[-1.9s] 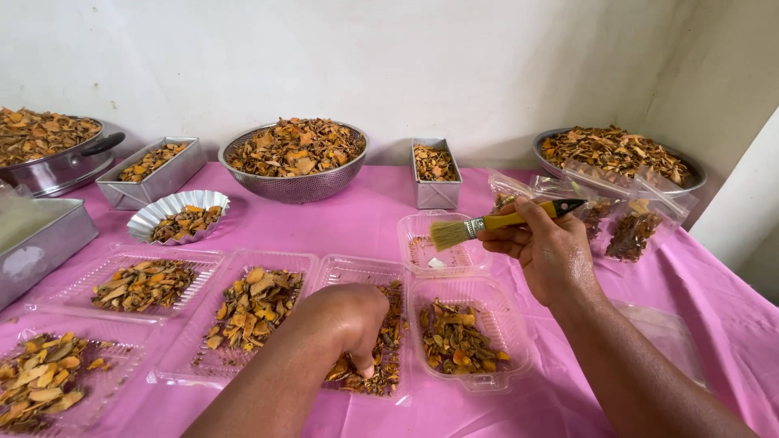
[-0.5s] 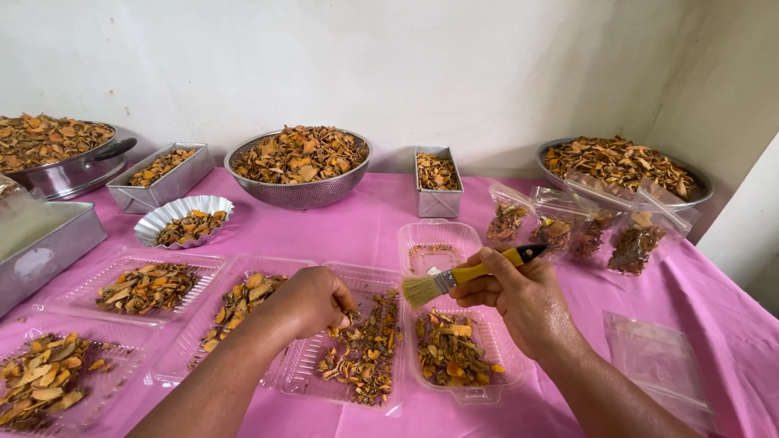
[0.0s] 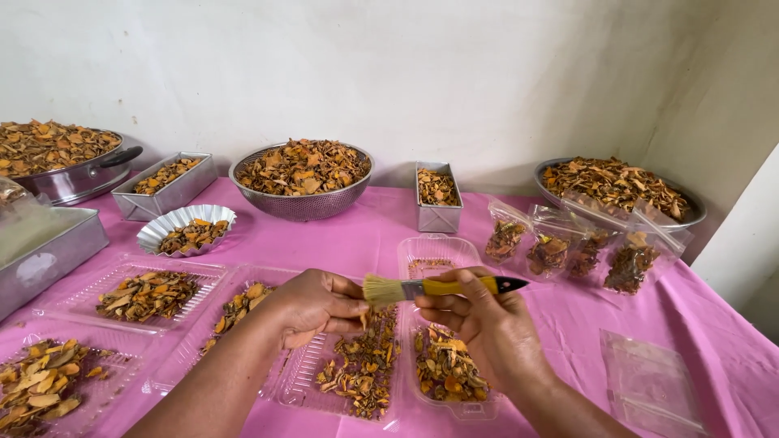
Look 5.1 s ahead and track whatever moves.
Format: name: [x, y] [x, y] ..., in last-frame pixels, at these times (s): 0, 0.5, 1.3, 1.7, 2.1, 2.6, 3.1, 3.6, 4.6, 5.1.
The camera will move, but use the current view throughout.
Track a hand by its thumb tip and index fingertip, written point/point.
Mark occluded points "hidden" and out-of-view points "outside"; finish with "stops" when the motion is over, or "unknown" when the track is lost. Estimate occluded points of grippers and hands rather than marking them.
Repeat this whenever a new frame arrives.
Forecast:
yellow-handled paintbrush: [441, 288] [435, 302] [515, 252] [516, 256] [512, 259] [493, 272] [473, 286] stops
pinch of dried turmeric slices: [363, 316] [358, 298] [413, 318] [469, 338] hidden hidden hidden hidden hidden hidden
left hand: [363, 313]/[370, 300] [352, 303]/[358, 291] [415, 323]/[416, 315] [465, 343]/[468, 349] [364, 320]/[381, 313] [363, 324]/[389, 318] [385, 356]/[391, 347] [342, 403]/[351, 396] [327, 434]/[350, 399] [328, 406]/[369, 374]
right hand: [465, 277]/[440, 282] [451, 276]/[429, 296] [537, 234]/[519, 246] [534, 236]/[517, 246] [529, 240]/[514, 249] [505, 256]/[494, 265] [477, 271]/[462, 274] stops

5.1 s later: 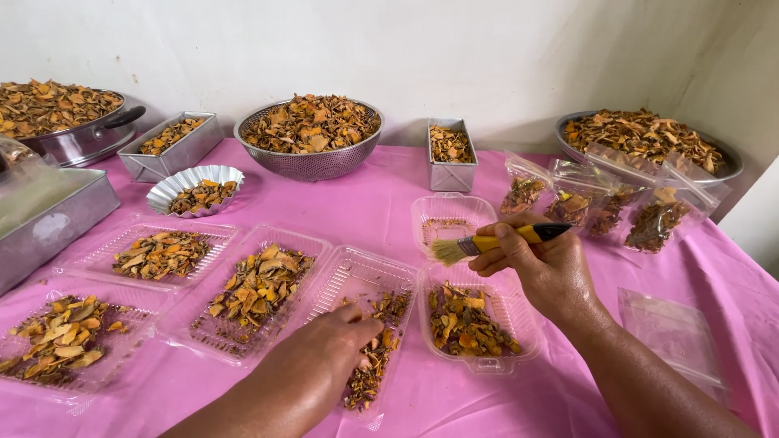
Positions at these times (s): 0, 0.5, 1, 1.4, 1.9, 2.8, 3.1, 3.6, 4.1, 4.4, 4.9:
yellow-handled paintbrush: [494, 242] [494, 242] [474, 251] [427, 293] [440, 286] [434, 281] [437, 275] [520, 218] [538, 215] [538, 213] [534, 218]
pinch of dried turmeric slices: hidden hidden [346, 300] [348, 288] [350, 288] [344, 295] [347, 304] [378, 301] [488, 309] [494, 308] hidden
left hand: [340, 362]/[380, 332] [348, 368]/[361, 378] [347, 297]/[353, 280] [347, 284]/[353, 273] [346, 284]/[349, 275] [340, 290]/[344, 280] [343, 295]/[351, 283] [379, 297]/[385, 278] [491, 307]/[500, 310] [482, 310]/[506, 315] [504, 298]/[506, 294]
right hand: [499, 228]/[483, 231] [496, 230]/[482, 232] [488, 238]/[467, 243] [435, 273]/[438, 283] [447, 265]/[445, 277] [439, 263]/[434, 277] [446, 260]/[441, 273] [527, 211]/[522, 216] [544, 200]/[534, 203] stops

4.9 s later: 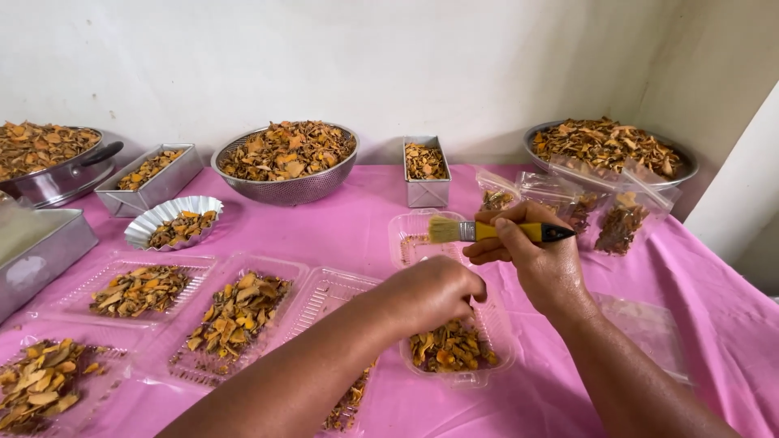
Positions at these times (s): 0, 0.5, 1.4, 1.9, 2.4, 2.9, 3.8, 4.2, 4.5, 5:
yellow-handled paintbrush: [494, 231] [497, 230] [491, 236] [483, 242] [475, 249] [474, 252] [474, 250] [473, 252] stops
left hand: [471, 311]/[473, 306] [335, 325]/[367, 308] [304, 365]/[336, 363] [353, 340]/[363, 330] [317, 414]/[353, 347] [339, 399]/[341, 394] [337, 380]/[344, 358] [336, 355]/[349, 352] [337, 336]/[343, 338] [321, 353]/[357, 338]
right hand: [501, 217]/[492, 221] [500, 219]/[497, 222] [491, 224]/[489, 227] [482, 233]/[479, 236] [474, 242]/[470, 250] [473, 244]/[470, 253] [473, 245]/[468, 253] [470, 247]/[466, 248] [469, 249]/[464, 250] [460, 251]/[455, 250]

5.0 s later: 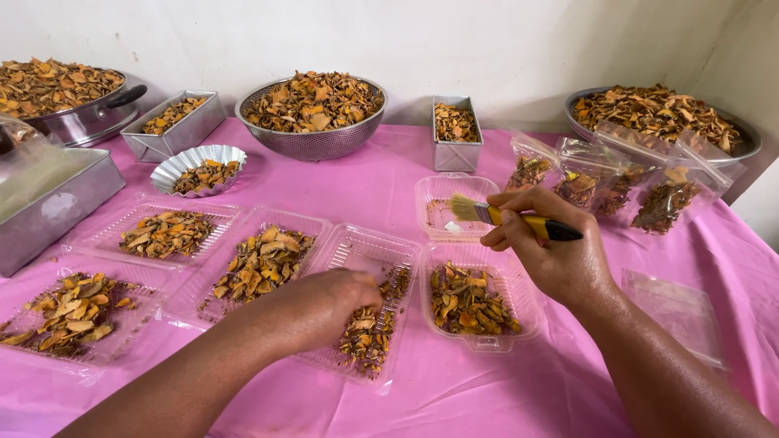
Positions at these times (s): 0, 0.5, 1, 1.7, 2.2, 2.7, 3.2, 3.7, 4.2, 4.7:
yellow-handled paintbrush: [509, 219] [508, 222] [506, 221] [505, 223] [505, 223] [451, 258] [446, 271] [455, 269] [456, 266] [527, 200]
pinch of dried turmeric slices: hidden hidden hidden hidden [359, 308] [361, 279] [362, 271] [358, 279] [356, 281] [402, 273]
left hand: [348, 307]/[384, 296] [353, 336]/[380, 318] [333, 344]/[368, 338] [345, 367]/[378, 344] [350, 317]/[363, 311] [360, 280]/[367, 268] [357, 281]/[368, 270] [352, 287]/[363, 272] [350, 287]/[363, 274] [400, 282]/[404, 266]
right hand: [499, 213]/[494, 212] [503, 217]/[497, 223] [501, 220]/[497, 223] [499, 222]/[495, 224] [498, 218]/[493, 220] [459, 246]/[453, 254] [450, 253]/[447, 266] [453, 254]/[445, 265] [459, 260]/[447, 261] [530, 190]/[522, 194]

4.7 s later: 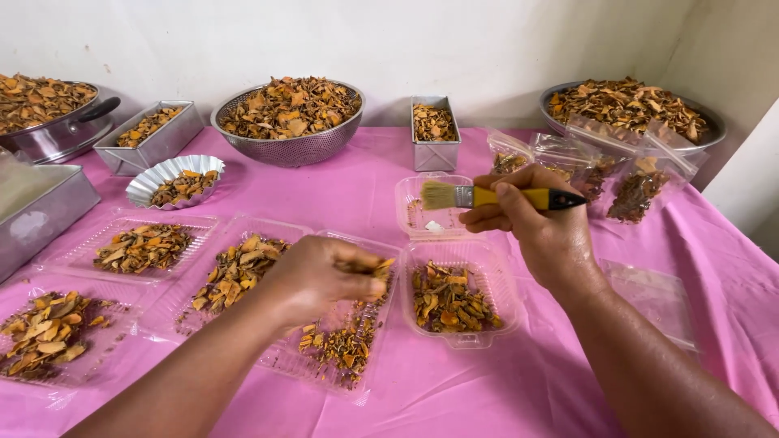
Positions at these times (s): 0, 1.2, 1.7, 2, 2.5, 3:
yellow-handled paintbrush: [497, 197] [512, 193] [509, 193] [490, 205] [413, 268] [412, 272]
pinch of dried turmeric slices: [379, 275] [474, 265] hidden hidden hidden hidden
left hand: [376, 285]/[381, 268] [473, 249]/[477, 250] [393, 265]/[401, 266] [351, 298]/[376, 279] [348, 301]/[379, 293] [352, 300]/[386, 289]
right hand: [499, 187]/[492, 192] [512, 180]/[506, 184] [509, 182]/[504, 184] [489, 201]/[483, 204] [399, 272]/[398, 270] [402, 273]/[403, 277]

